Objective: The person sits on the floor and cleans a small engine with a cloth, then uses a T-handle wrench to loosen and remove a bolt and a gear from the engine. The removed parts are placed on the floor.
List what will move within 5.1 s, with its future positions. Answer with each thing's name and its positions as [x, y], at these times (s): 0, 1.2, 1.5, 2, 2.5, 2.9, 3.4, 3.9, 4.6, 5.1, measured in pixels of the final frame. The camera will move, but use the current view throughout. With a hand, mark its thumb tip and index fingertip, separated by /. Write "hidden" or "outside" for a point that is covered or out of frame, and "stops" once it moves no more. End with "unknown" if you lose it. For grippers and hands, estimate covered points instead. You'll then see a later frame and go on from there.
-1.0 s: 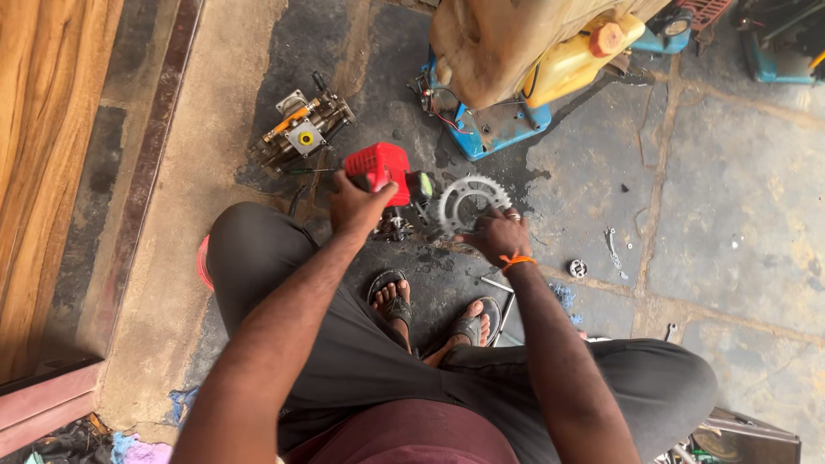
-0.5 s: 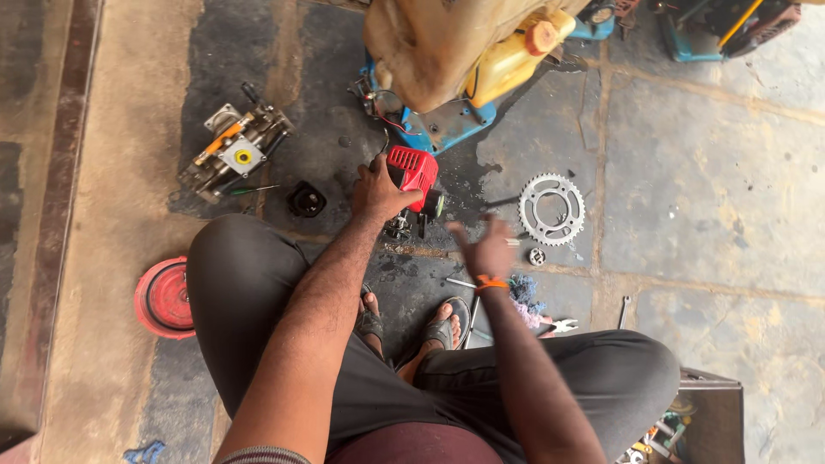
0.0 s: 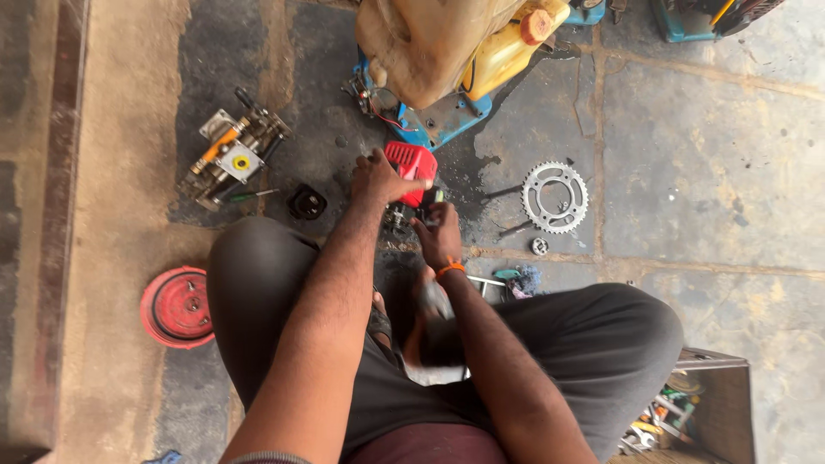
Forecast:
small engine with red cover: [409, 184] [420, 203] [423, 198] [422, 200] [417, 208] [423, 186] [391, 171] [416, 194] [462, 180] [482, 186]
silver toothed sprocket: [554, 197] [554, 197] [554, 197] [554, 197] [554, 197] [554, 197] [536, 195] hidden hidden hidden
left hand: [424, 184]/[373, 148] [438, 214]/[405, 167] [443, 202]/[405, 159] [441, 195]/[403, 154] [442, 197]/[406, 162] [443, 198]/[408, 139] [404, 160]/[367, 136] [435, 172]/[404, 166] [499, 167]/[445, 137] [501, 178]/[467, 153]
right hand: [412, 221]/[432, 207] [561, 320]/[543, 324] [485, 284]/[482, 290] [438, 245]/[441, 236] [439, 266]/[456, 267] [506, 215]/[541, 194] [502, 216]/[509, 203] [474, 196]/[459, 190] [495, 179]/[475, 176] [496, 191]/[482, 197]

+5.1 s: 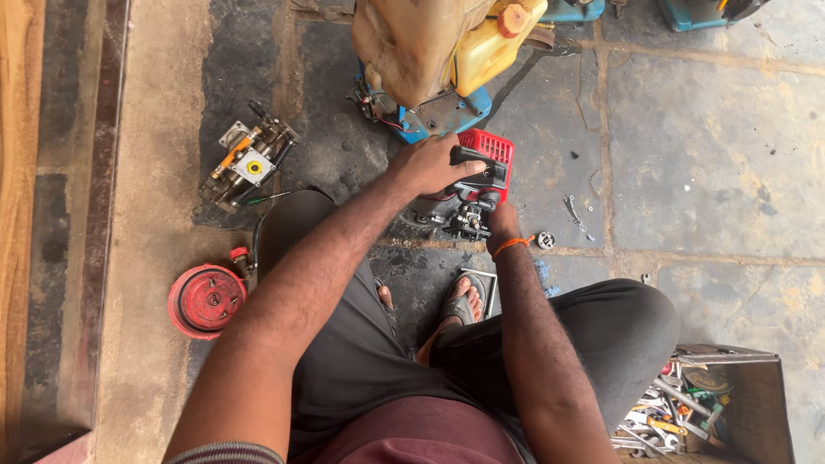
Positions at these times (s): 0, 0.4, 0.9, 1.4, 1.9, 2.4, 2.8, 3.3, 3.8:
small engine with red cover: [473, 180] [473, 179] [477, 171] [460, 168] [467, 175] [478, 169] [480, 183] [483, 183] [475, 171]
left hand: [482, 168]/[452, 148] [482, 161]/[456, 145] [466, 149]/[450, 140] [446, 149]/[436, 160] [452, 151]/[439, 155] [471, 155]/[454, 158] [484, 171]/[463, 158] [485, 170]/[449, 148] [470, 155]/[447, 146]
right hand: [491, 186]/[478, 194] [490, 185]/[479, 188] [495, 178]/[487, 178] [484, 165]/[475, 168] [495, 166]/[485, 166] [500, 173]/[488, 169] [495, 187]/[480, 184] [499, 191]/[487, 190] [497, 179]/[483, 182]

